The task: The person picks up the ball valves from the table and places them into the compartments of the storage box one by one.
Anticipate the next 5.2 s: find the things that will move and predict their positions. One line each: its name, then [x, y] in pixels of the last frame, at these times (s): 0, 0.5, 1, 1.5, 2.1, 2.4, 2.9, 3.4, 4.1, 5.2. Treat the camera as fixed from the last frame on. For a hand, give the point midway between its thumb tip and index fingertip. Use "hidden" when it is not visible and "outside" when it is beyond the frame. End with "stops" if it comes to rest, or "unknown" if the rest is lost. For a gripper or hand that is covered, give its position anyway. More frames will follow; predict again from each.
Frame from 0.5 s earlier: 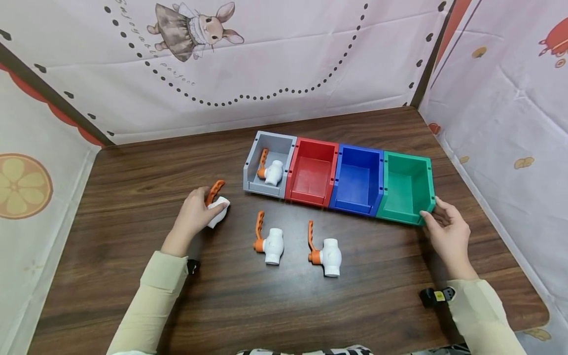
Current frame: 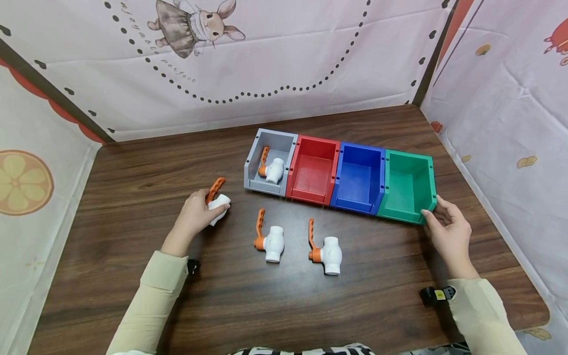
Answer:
white ball valve with orange handle: [217, 206] [217, 206] [216, 206] [215, 207] [214, 204] [213, 203] [217, 199] [223, 195] [235, 185] [261, 169]
left hand: [213, 197] [213, 201] [214, 204] [212, 203] [211, 203] [212, 201] [215, 198] [222, 191] [235, 184] [260, 165]

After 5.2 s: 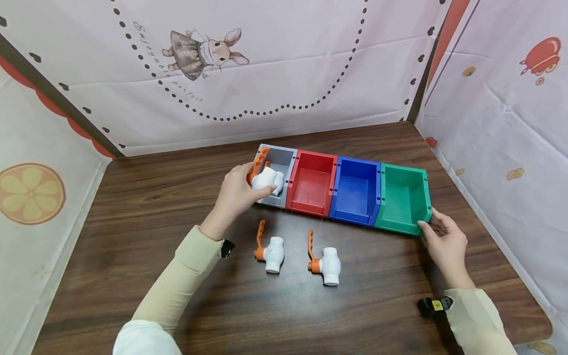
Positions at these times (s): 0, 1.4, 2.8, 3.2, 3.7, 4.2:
white ball valve with orange handle: [262, 178] [297, 176] [311, 175] [315, 176] stops
left hand: [261, 175] [296, 174] [310, 175] [312, 176] stops

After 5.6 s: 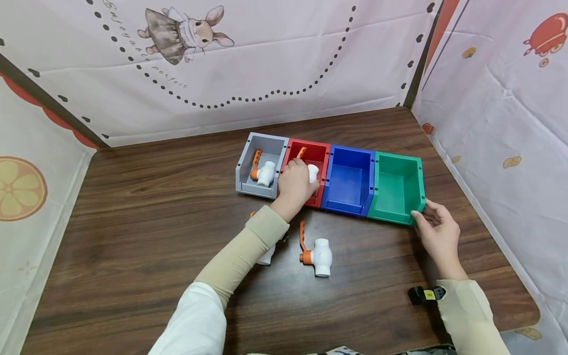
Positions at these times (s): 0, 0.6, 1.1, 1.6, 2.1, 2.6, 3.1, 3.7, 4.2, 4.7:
left hand: [305, 173] [305, 174] [305, 174] [304, 172] [306, 176] [306, 177] [305, 181] stops

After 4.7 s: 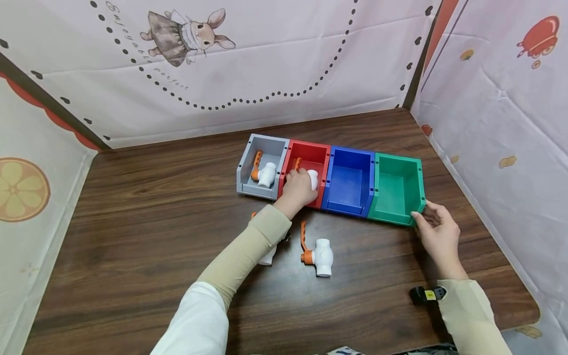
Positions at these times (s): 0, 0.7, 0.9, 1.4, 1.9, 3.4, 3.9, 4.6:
left hand: [306, 184] [307, 184] [307, 184] [305, 183] [298, 186] [269, 201] [262, 215] [261, 230]

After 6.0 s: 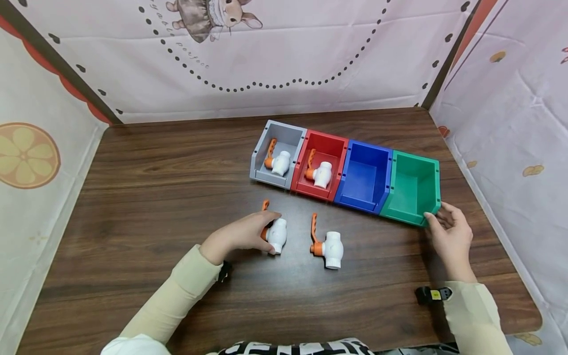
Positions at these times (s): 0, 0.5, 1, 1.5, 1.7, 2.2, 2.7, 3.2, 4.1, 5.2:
white ball valve with orange handle: [274, 235] [274, 235] [274, 235] [277, 236] [277, 236] [278, 236] [279, 234] [280, 231] [294, 221] [314, 198]
left hand: [275, 232] [274, 234] [274, 235] [278, 236] [278, 236] [279, 237] [280, 234] [280, 232] [294, 221] [315, 200]

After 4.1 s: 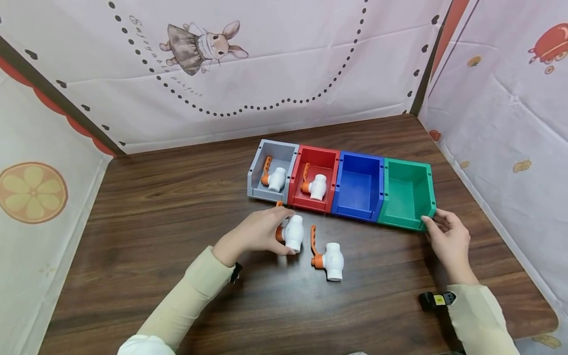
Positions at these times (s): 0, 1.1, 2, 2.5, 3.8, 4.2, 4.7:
white ball valve with orange handle: [290, 233] [307, 209] [331, 199] [349, 193] [353, 191] [356, 189] [358, 189]
left hand: [291, 233] [309, 210] [334, 199] [350, 194] [355, 192] [358, 189] [361, 189]

